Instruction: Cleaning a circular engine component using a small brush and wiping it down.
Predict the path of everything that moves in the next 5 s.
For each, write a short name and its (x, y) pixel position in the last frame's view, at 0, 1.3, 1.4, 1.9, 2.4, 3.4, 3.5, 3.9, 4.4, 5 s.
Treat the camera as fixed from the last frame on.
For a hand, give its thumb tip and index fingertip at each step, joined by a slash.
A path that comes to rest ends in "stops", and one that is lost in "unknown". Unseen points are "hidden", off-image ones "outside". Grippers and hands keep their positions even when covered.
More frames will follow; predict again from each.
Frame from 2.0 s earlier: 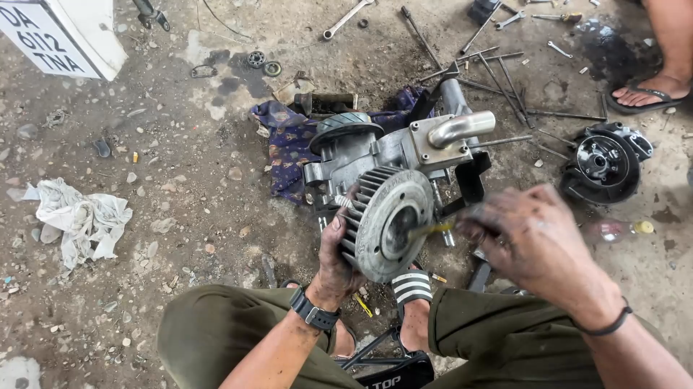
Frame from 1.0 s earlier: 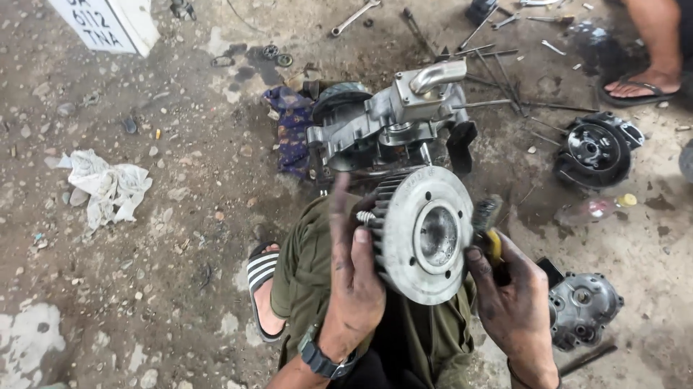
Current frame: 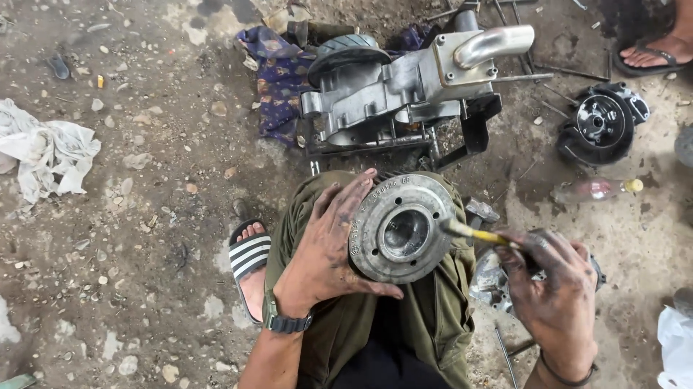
round finned metal cylinder head: (402, 229) (428, 239) (427, 239) (425, 241) (428, 242) (431, 241) stops
small yellow-handled wire brush: (498, 239) (558, 216) (541, 205) (489, 196) (509, 202) (510, 255) (511, 262) (517, 270) (525, 265) (526, 266)
left hand: (400, 300)/(375, 184) (428, 307)/(395, 200) (430, 308)/(396, 197) (434, 306)/(394, 202) (433, 306)/(393, 200) (437, 305)/(400, 205) stops
right hand: (501, 252)/(501, 238) (669, 175)/(622, 199) (625, 153)/(589, 180) (521, 141)/(506, 161) (551, 164)/(541, 149) (525, 276)/(476, 247) (523, 280)/(478, 252) (528, 281)/(475, 244) (538, 289)/(491, 242) (536, 280)/(488, 237)

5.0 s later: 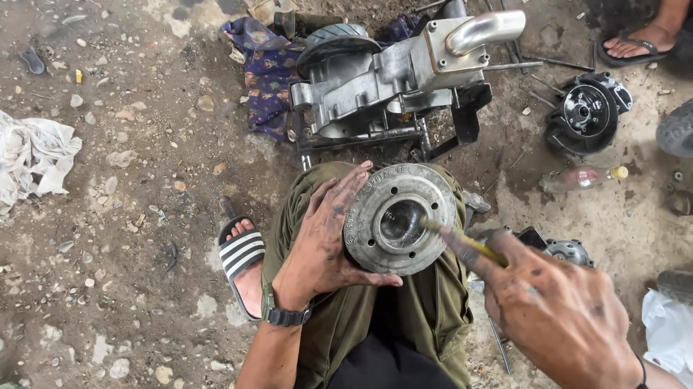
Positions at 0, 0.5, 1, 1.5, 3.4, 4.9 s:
small yellow-handled wire brush: (487, 252) (487, 253) (513, 238) (514, 225) (489, 178) (494, 186)
right hand: (495, 267)/(454, 220) (498, 272)/(451, 223) (507, 265)/(446, 228) (500, 252)/(464, 237) (426, 200)/(439, 202) (425, 197)/(442, 205)

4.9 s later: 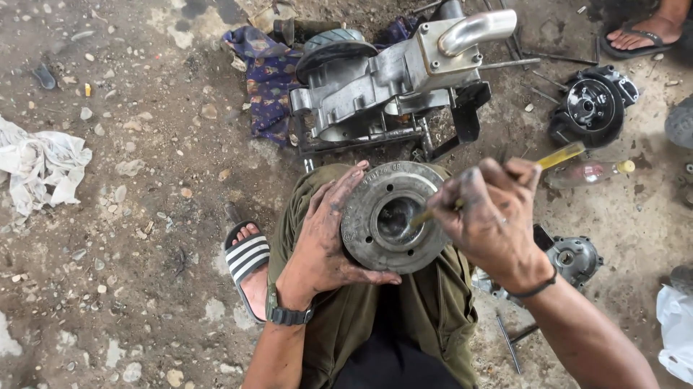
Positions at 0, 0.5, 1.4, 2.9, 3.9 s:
small yellow-handled wire brush: (493, 185) (482, 195) (470, 209) (456, 239) (451, 242)
left hand: (393, 285)/(364, 174) (391, 283)/(361, 173) (397, 284)/(368, 177) (413, 285)/(391, 194) (392, 262)/(384, 204)
right hand: (424, 198)/(442, 205) (423, 204)/(440, 216) (426, 204)/(441, 223) (443, 252)/(425, 226) (440, 249)/(421, 227)

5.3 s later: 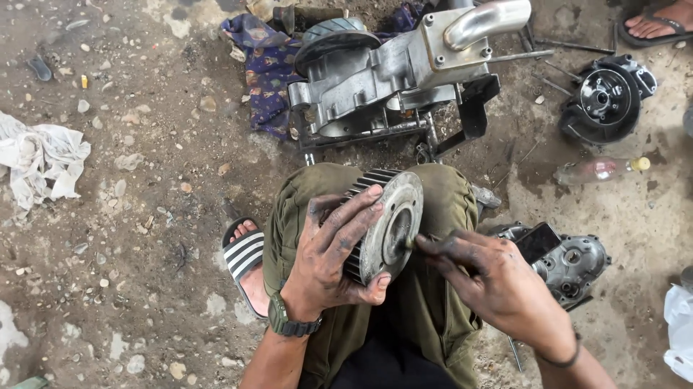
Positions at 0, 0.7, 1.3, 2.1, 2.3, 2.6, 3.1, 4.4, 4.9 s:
small yellow-handled wire brush: (460, 255) (453, 246) (454, 245) (444, 232) (447, 237) (443, 236) (452, 203) (459, 160) (452, 166)
left hand: (392, 270)/(381, 208) (389, 265)/(377, 204) (390, 264)/(372, 198) (386, 263)/(370, 196) (386, 260)/(368, 192) (384, 259)/(366, 188) (386, 268)/(369, 201) (399, 283)/(379, 207) (396, 311)/(376, 203)
right hand: (440, 262)/(421, 234) (439, 256)/(423, 236) (437, 246)/(422, 224) (427, 237)/(420, 221) (431, 237)/(420, 214) (420, 231)/(410, 212) (435, 207)/(425, 196) (431, 218)/(399, 219) (434, 219)/(400, 226)

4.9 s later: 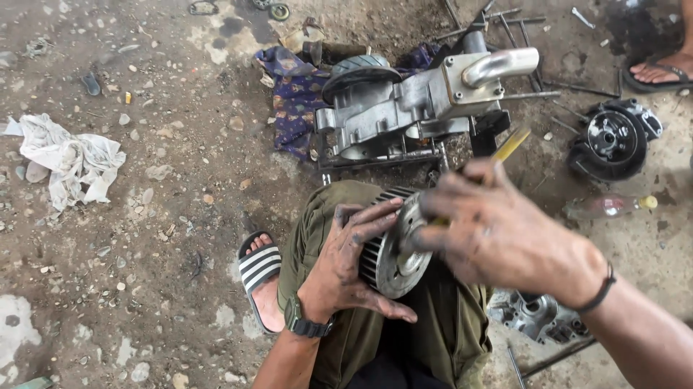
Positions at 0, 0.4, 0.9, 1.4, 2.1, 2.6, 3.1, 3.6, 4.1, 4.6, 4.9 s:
small yellow-handled wire brush: (468, 190) (469, 181) (461, 184) (462, 229) (455, 222) (448, 279) (437, 285) (443, 265) (441, 235) (440, 234) (446, 243)
left hand: (411, 324)/(398, 218) (415, 324)/(398, 218) (411, 325)/(396, 218) (418, 323)/(396, 223) (416, 321)/(390, 224) (423, 322)/(392, 226) (421, 321)/(392, 228) (410, 290)/(383, 216) (392, 268)/(375, 204) (389, 264)/(373, 196) (380, 262)/(367, 194)
right hand: (450, 238)/(418, 243) (457, 231)/(417, 241) (449, 238)/(419, 238) (460, 236)/(442, 221) (442, 229)/(436, 222) (445, 293)/(438, 277) (432, 287)/(433, 282) (440, 267)/(443, 268) (438, 238)/(439, 228) (435, 235)/(433, 236) (442, 245)/(437, 239)

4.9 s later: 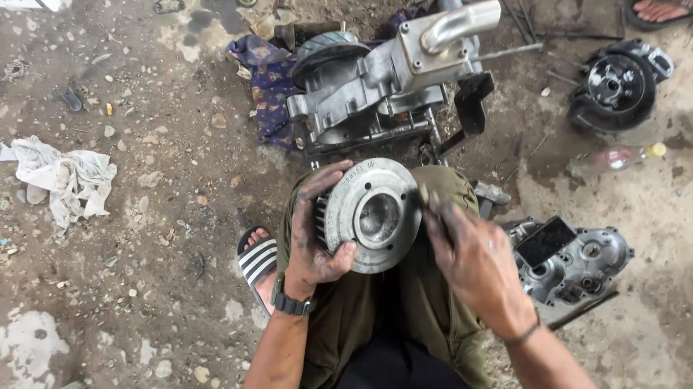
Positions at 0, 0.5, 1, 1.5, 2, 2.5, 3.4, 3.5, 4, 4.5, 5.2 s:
small yellow-handled wire brush: (435, 216) (419, 191) (415, 194) (410, 213) (419, 221) (410, 218) (404, 208) (421, 176) (409, 198) (414, 189) (432, 180)
left hand: (358, 243)/(338, 174) (363, 243)/(341, 167) (374, 275)/(335, 174) (380, 273)/(345, 168) (353, 294)/(345, 163) (371, 287)/(346, 163) (375, 289)/(340, 178) (380, 289)/(342, 177) (380, 292)/(340, 182) (380, 289)/(342, 180) (361, 288)/(336, 174)
right hand: (429, 218)/(427, 212) (389, 195)/(386, 193) (376, 204)/(358, 186) (382, 223)/(382, 226) (383, 232)/(383, 231) (381, 209)/(357, 207) (382, 207)/(371, 192) (394, 185)/(396, 183) (385, 203)/(378, 198) (392, 191)/(394, 177) (427, 193)/(415, 154)

